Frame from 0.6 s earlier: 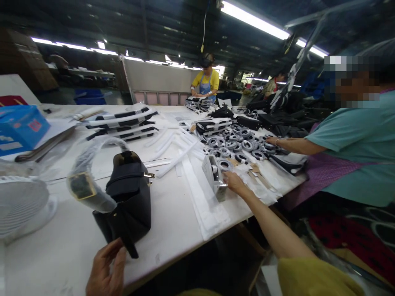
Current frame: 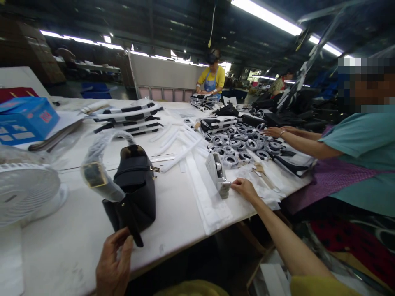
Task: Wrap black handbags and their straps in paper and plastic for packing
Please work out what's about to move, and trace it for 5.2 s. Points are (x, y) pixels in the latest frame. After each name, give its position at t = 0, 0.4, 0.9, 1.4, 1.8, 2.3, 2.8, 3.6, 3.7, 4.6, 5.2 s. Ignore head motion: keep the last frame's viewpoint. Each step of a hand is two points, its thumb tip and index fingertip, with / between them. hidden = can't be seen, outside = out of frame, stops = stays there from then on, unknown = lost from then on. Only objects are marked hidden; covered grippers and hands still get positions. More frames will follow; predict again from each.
black handbag with wrapped handle: (131, 192) (131, 192) (131, 192) (131, 192) (131, 192) (131, 192) (114, 201) (113, 203) (114, 203) (116, 195) (114, 189)
small translucent plastic sleeve: hidden (252, 185) (146, 279) (111, 289) (112, 293) outside outside (113, 287) (114, 286) (112, 261) (110, 258)
left hand: (131, 236)/(126, 230) (123, 247)/(124, 240) (152, 245)/(161, 236) (123, 260)/(129, 263) (137, 270)/(141, 273) (115, 274)/(111, 287) (102, 284)/outside (111, 290)/outside (115, 286)/(114, 290) (106, 232)/(111, 236) (108, 212)/(110, 215)
right hand: (231, 185)/(233, 187) (242, 177)/(242, 183) outside unknown

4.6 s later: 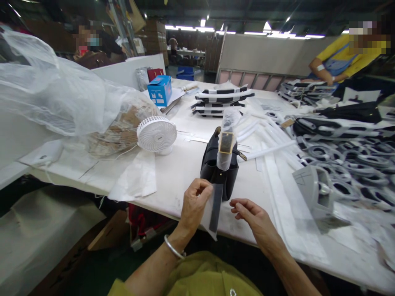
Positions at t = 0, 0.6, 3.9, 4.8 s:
small translucent plastic sleeve: (213, 210) (210, 207) (217, 185) (214, 190)
left hand: (211, 187)/(211, 192) (211, 173)/(210, 176) (219, 181)/(221, 194) (222, 182)/(217, 184)
right hand: (236, 203)/(231, 203) (219, 179)/(217, 186) (215, 176)/(216, 182) (363, 208)/(357, 216)

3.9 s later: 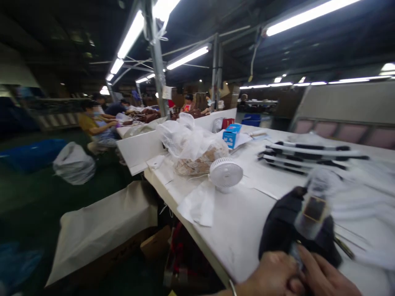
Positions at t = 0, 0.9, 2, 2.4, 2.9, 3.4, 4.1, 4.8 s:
black handbag with wrapped handle: (297, 230) (306, 232) (304, 232) (300, 228) (296, 223) stops
small translucent plastic sleeve: (296, 261) (284, 263) (286, 269) (289, 268) (282, 284) outside (283, 286) (274, 295)
piece of clear tape: hidden hidden hidden (316, 274) (297, 259) (300, 262) (296, 259) hidden
left hand: (302, 256)/(302, 279) (305, 261)/(295, 261) (303, 261)/(298, 263) (302, 261)/(302, 272) (298, 261)/(300, 273) (308, 272)/(308, 285) (304, 266)/(304, 283) (306, 272)/(309, 291)

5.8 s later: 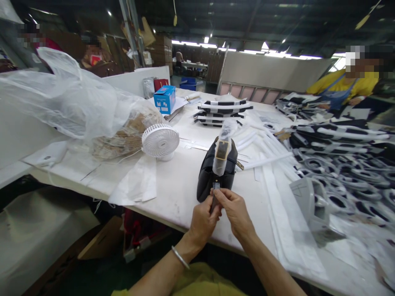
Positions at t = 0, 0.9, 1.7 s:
black handbag with wrapped handle: (217, 169) (219, 174) (218, 160)
left hand: (220, 205)/(221, 207) (216, 278)/(227, 279) (202, 183)/(190, 166)
right hand: (215, 189)/(212, 194) (251, 155)/(252, 146) (231, 137)/(240, 138)

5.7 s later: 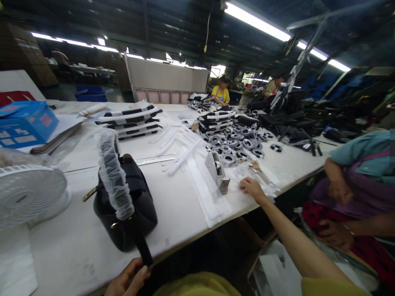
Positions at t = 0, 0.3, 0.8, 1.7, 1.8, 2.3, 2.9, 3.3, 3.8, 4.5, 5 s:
black handbag with wrapped handle: (125, 202) (125, 202) (125, 202) (125, 202) (124, 202) (108, 209) (109, 210) (115, 206) (115, 201) (110, 202) (109, 202)
small translucent plastic sleeve: (239, 180) (235, 191) (163, 258) (127, 293) outside outside outside (123, 295) (127, 257) (123, 270) (118, 279)
right hand: (241, 180)/(241, 184) (232, 189)/(235, 189) (170, 243)/(171, 245) (143, 243)/(147, 242) (140, 248)/(145, 248) (122, 259)/(130, 256) (118, 269)/(128, 265) (121, 264)/(129, 262) (154, 225)/(154, 228) (115, 229)/(128, 235) (120, 227)/(129, 235)

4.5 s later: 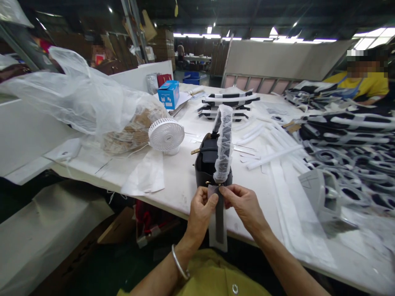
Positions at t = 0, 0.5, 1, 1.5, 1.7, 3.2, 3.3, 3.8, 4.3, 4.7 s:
small translucent plastic sleeve: (217, 218) (213, 221) (214, 216) (218, 210) (220, 212) (217, 199) (217, 199) (216, 200) (219, 200) (219, 199)
piece of clear tape: hidden hidden hidden hidden hidden hidden (341, 206) (344, 234) (226, 201) (222, 191)
left hand: (217, 192)/(212, 194) (214, 195)/(217, 200) (217, 201)/(222, 200) (210, 218)/(218, 217) (225, 250)/(234, 250) (225, 196)/(221, 201) (225, 197)/(221, 201) (225, 196)/(222, 202) (226, 197)/(223, 208) (224, 198)/(227, 207)
right hand: (220, 187)/(222, 197) (218, 187)/(222, 197) (216, 187)/(222, 197) (219, 184)/(223, 197) (221, 184)/(227, 197) (343, 206)/(340, 213) (345, 205)/(341, 211) (346, 233)/(348, 243) (230, 199)/(232, 207) (223, 189)/(229, 196)

